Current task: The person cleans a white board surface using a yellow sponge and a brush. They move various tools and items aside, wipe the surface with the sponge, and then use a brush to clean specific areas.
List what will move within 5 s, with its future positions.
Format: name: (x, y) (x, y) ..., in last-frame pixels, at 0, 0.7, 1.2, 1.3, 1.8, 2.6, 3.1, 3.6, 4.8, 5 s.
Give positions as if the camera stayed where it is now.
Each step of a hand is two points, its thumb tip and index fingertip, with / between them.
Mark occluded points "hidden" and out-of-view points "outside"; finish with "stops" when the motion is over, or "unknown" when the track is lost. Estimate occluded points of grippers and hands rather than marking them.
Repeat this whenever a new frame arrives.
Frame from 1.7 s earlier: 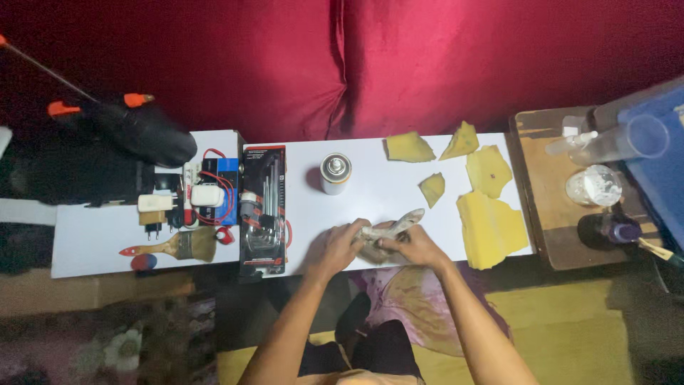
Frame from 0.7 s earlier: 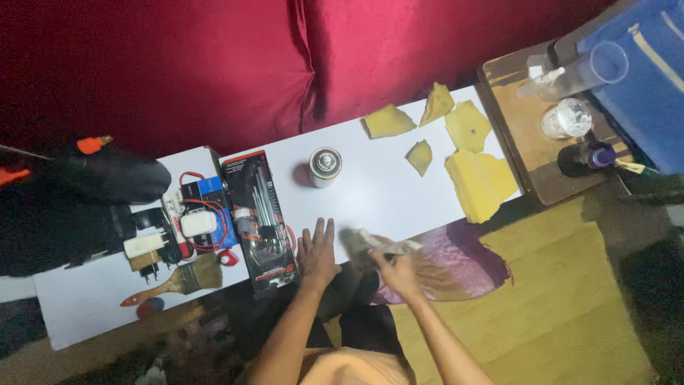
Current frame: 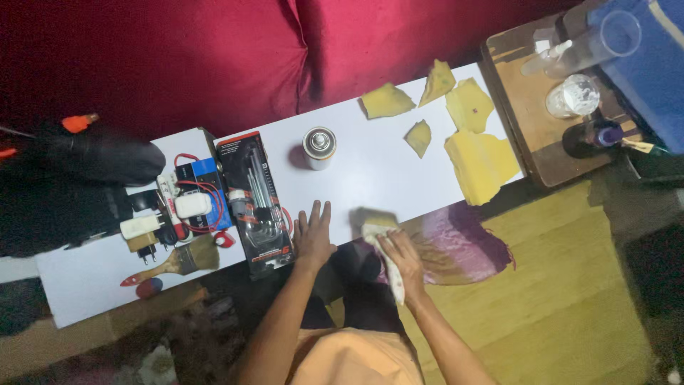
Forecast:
wide white-handled brush: (382, 242) (391, 207) (368, 214) (368, 247) (358, 258) (442, 203) (413, 222) (580, 196) (623, 207) (612, 209)
left hand: (332, 250)/(326, 202) (328, 250)/(322, 202) (325, 249)/(318, 201) (326, 249)/(319, 201) (327, 249)/(321, 200) (328, 250)/(321, 200) (349, 234)/(335, 196) (397, 210)/(392, 191) (578, 179)/(564, 133) (597, 172)/(581, 131)
right hand: (387, 256)/(381, 236) (405, 221)/(382, 202) (382, 223)/(356, 211) (379, 253)/(358, 248) (371, 257)/(360, 239) (436, 209)/(444, 192) (412, 237)/(413, 219) (574, 199)/(587, 184) (619, 214)/(623, 197) (615, 217)/(617, 200)

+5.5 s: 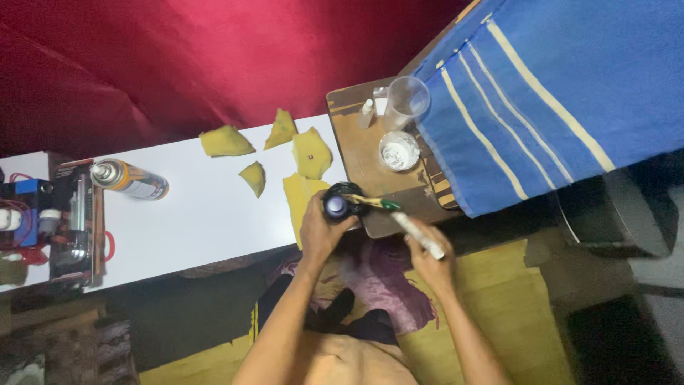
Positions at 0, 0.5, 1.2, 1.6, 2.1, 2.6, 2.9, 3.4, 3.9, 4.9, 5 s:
wide white-handled brush: (411, 230) (425, 197) (418, 208) (403, 212) (411, 199) (393, 184) (395, 203) (393, 253) (397, 255) (272, 239) (249, 246)
black cup holding purple bottle and small brush: (342, 202) (299, 197) (313, 193) (325, 190) (330, 192) (315, 199) (317, 199) (321, 212) (334, 215) (183, 224) (161, 230)
clear tub with white contents: (399, 151) (399, 151) (399, 151) (399, 151) (399, 151) (390, 145) (385, 160) (385, 212) (398, 213) (252, 206) (227, 211)
left hand: (355, 218)/(327, 191) (318, 210)/(283, 191) (333, 205)/(295, 188) (347, 199)/(307, 186) (351, 200)/(313, 189) (337, 205)/(296, 200) (340, 208)/(298, 200) (340, 227)/(305, 207) (350, 231)/(317, 207) (210, 227)/(165, 226) (187, 232)/(141, 231)
right hand: (409, 239)/(412, 222) (414, 211)/(419, 190) (413, 225)/(415, 202) (415, 219)/(411, 198) (412, 213)/(409, 193) (393, 181)/(394, 160) (391, 197)/(389, 178) (390, 249)/(393, 230) (397, 248)/(401, 230) (270, 241)/(269, 219) (244, 246)/(246, 223)

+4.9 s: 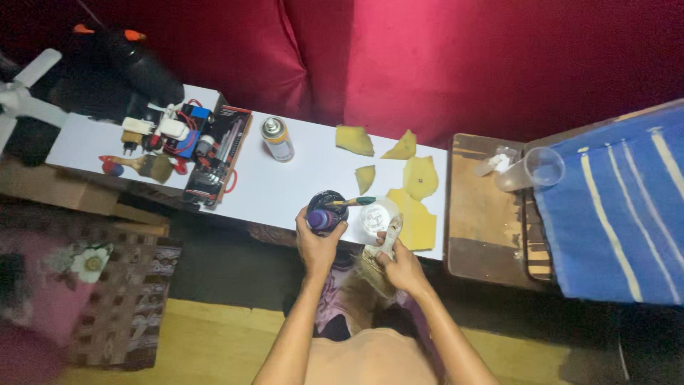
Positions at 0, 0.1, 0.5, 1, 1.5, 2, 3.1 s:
wide white-handled brush: (381, 253) (360, 252) (294, 235) (242, 219) (142, 192) (59, 186) (68, 170)
black cup holding purple bottle and small brush: (326, 212) (306, 208) (241, 189) (183, 170) (87, 146) (1, 143) (44, 134)
clear tub with white contents: (377, 219) (353, 213) (273, 193) (207, 174) (82, 145) outside (22, 118)
left hand: (346, 224)/(310, 206) (326, 219)/(290, 202) (261, 200)/(224, 185) (204, 179)/(167, 167) (107, 154)/(69, 139) (22, 152)/outside (59, 147)/(19, 126)
right hand: (380, 256)/(383, 235) (358, 249)/(363, 230) (291, 232)/(298, 214) (237, 219)/(243, 200) (132, 192)/(148, 174) (62, 192)/(64, 168) (56, 170)/(79, 156)

